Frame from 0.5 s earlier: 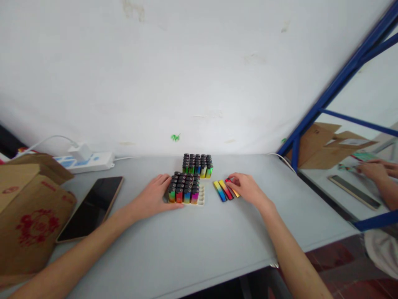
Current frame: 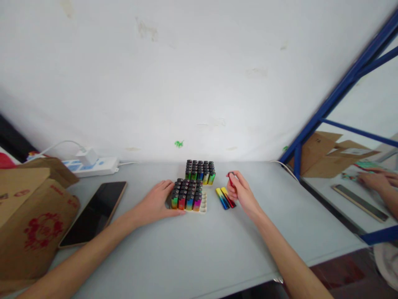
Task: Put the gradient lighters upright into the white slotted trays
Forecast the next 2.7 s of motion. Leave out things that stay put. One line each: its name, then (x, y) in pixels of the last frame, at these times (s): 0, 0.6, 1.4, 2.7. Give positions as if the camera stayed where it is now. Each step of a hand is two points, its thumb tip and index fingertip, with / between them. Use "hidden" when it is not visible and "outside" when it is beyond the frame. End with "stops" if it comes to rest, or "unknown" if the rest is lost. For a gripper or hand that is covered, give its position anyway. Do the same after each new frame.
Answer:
red-yellow gradient lighter: (231, 182) (227, 182) (206, 189) (206, 189)
blue-yellow gradient lighter: (222, 199) (222, 199) hidden (224, 181)
right hand: (229, 174)/(227, 181) (224, 169)/(225, 188) (204, 189)/(203, 186) (224, 183)/(224, 182)

